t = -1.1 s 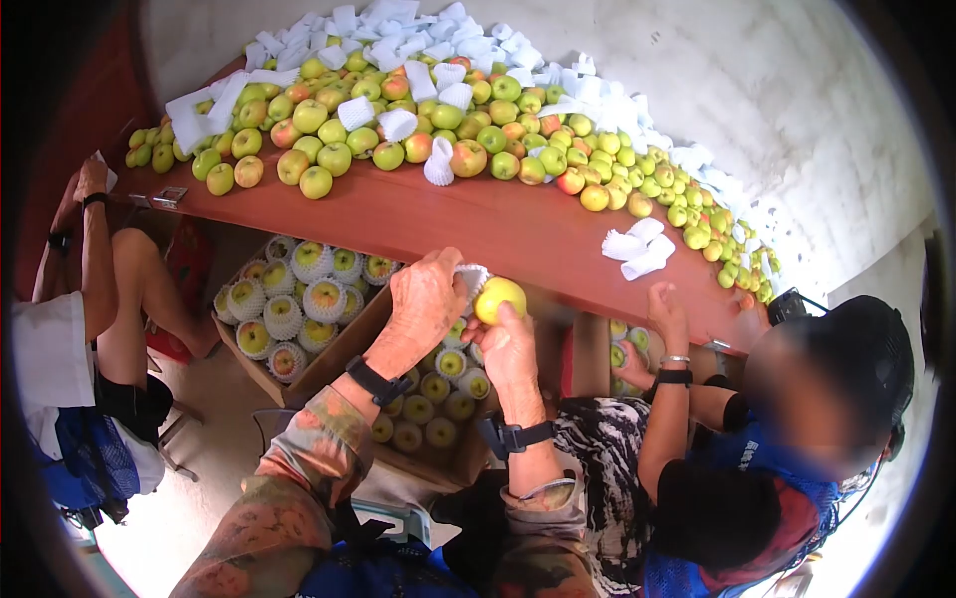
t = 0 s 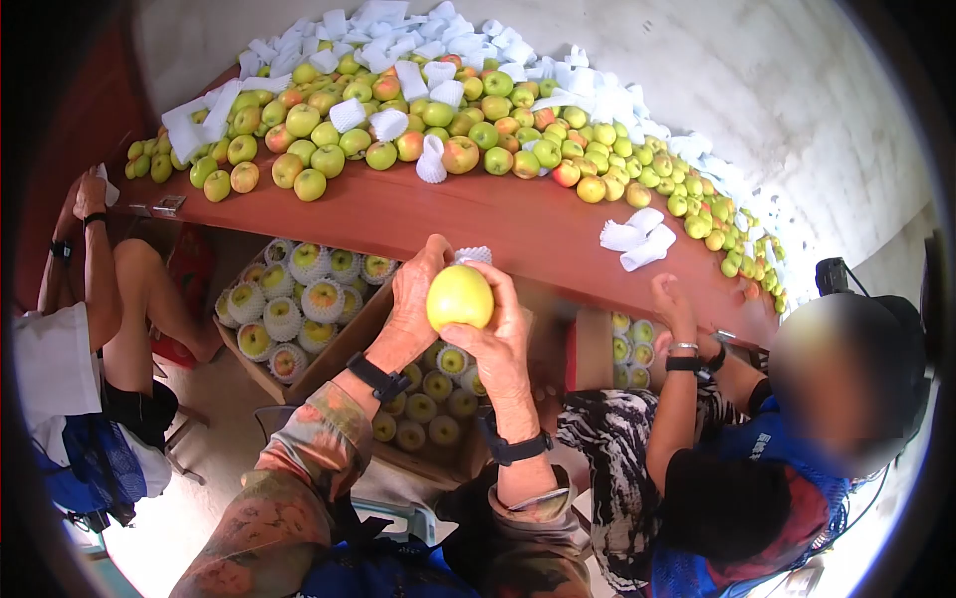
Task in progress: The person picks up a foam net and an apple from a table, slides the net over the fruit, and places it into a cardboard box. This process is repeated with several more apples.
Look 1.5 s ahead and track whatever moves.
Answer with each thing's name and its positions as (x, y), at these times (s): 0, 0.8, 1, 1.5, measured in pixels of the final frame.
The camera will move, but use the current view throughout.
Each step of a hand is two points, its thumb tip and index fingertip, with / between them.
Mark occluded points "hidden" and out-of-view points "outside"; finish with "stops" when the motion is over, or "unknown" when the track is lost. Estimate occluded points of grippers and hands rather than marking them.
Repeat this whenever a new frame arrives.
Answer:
yellow apple: (460, 299) (481, 293) stops
left hand: (459, 277)/(446, 260) (468, 268)/(467, 274) (465, 265)/(466, 270) (464, 266)/(462, 264)
right hand: (439, 327)/(466, 268) (482, 304)/(483, 272) (483, 300)/(487, 271) (475, 304)/(494, 270)

